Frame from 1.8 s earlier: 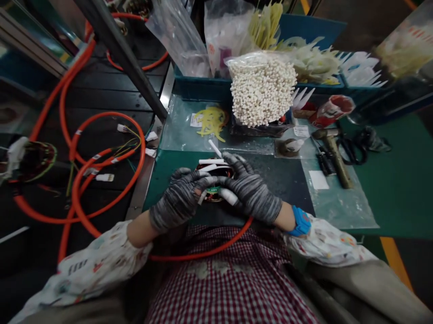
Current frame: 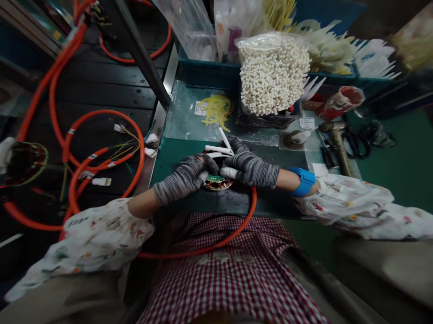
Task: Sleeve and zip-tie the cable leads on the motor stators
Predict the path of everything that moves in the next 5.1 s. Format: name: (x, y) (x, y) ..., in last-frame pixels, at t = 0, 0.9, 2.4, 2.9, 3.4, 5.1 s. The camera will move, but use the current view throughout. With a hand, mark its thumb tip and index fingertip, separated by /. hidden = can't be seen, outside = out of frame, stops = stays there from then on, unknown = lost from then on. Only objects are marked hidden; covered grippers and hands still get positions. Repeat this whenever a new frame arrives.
motor stator with white sleeves and orange cable: (218, 171) (217, 172) (215, 185) (212, 179) (215, 170) (222, 169)
curved green circuit board: (215, 178) (216, 180) hidden (269, 195) (262, 179) (253, 183)
left hand: (205, 171)/(211, 172) (211, 174)/(214, 175) (202, 218)/(198, 172) (201, 193)/(201, 160) (212, 176)/(209, 152) (238, 191)/(240, 187)
right hand: (218, 172)/(218, 172) (218, 173)/(219, 173) (209, 208)/(204, 201) (269, 189)/(255, 197) (249, 190)/(256, 171) unknown

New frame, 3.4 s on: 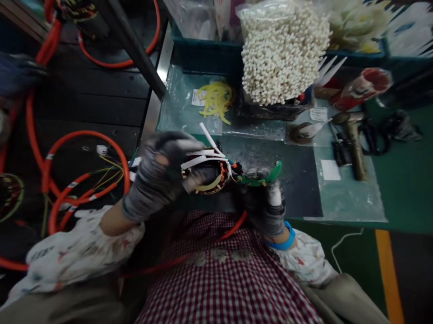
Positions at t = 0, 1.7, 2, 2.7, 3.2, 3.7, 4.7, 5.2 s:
motor stator with white sleeves and orange cable: (208, 171) (217, 170) (217, 170) (203, 165) (208, 183) (202, 186) (204, 187) (217, 189)
curved green circuit board: (262, 179) (252, 185) (251, 190) (189, 179) hidden hidden hidden hidden
left hand: (207, 176)/(204, 149) (235, 193)/(237, 190) (236, 193)/(235, 190) unknown

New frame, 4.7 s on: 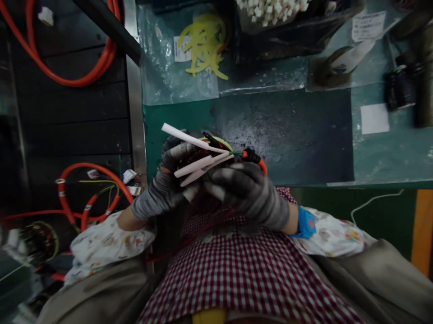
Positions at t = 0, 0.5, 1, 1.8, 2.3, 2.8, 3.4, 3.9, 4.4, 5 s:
motor stator with white sleeves and orange cable: (202, 162) (215, 163) (215, 160) (235, 149) (233, 151) (206, 143) (212, 141) (215, 139) (216, 138) (215, 142)
curved green circuit board: hidden hidden hidden hidden hidden (206, 157) (222, 149) (222, 150) (222, 149) hidden
white zip tie: hidden hidden hidden hidden hidden hidden outside (234, 160) (227, 162) (222, 164)
right hand: (212, 182)/(198, 182) (220, 176)/(227, 135) (228, 178)/(227, 149) unknown

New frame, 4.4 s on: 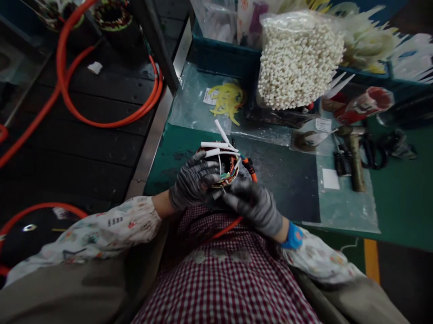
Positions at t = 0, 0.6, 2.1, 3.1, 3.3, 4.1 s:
curved green circuit board: (225, 176) hidden (223, 178) (231, 162) stops
white zip tie: (237, 187) (227, 188) hidden (244, 143) stops
white zip tie: hidden hidden hidden (266, 178) (245, 176) (225, 185)
left hand: (221, 188)/(221, 181) (222, 188)/(226, 179) (202, 180)/(210, 179) (220, 180)/(220, 174) (222, 179)/(219, 173) (224, 180)/(224, 171)

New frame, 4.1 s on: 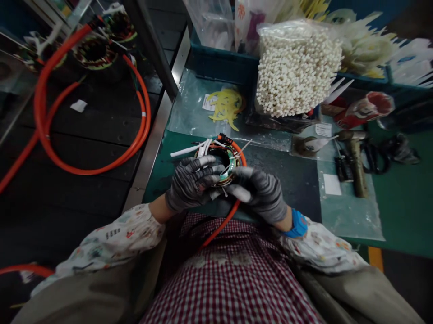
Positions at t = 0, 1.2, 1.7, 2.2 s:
white zip tie: (246, 146) (243, 145) (237, 149) (242, 147)
white zip tie: (225, 191) (222, 178) (217, 189) (211, 177)
left hand: (223, 186)/(223, 177) (222, 186)/(221, 179) (194, 182)/(183, 157) (216, 149)/(218, 136)
right hand: (224, 182)/(223, 171) (216, 192)/(216, 192) (317, 147)/(325, 148) unknown

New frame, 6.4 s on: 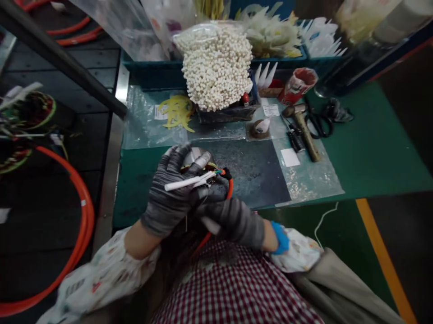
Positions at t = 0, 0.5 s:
left hand: (207, 182)/(208, 158) (205, 189)/(197, 160)

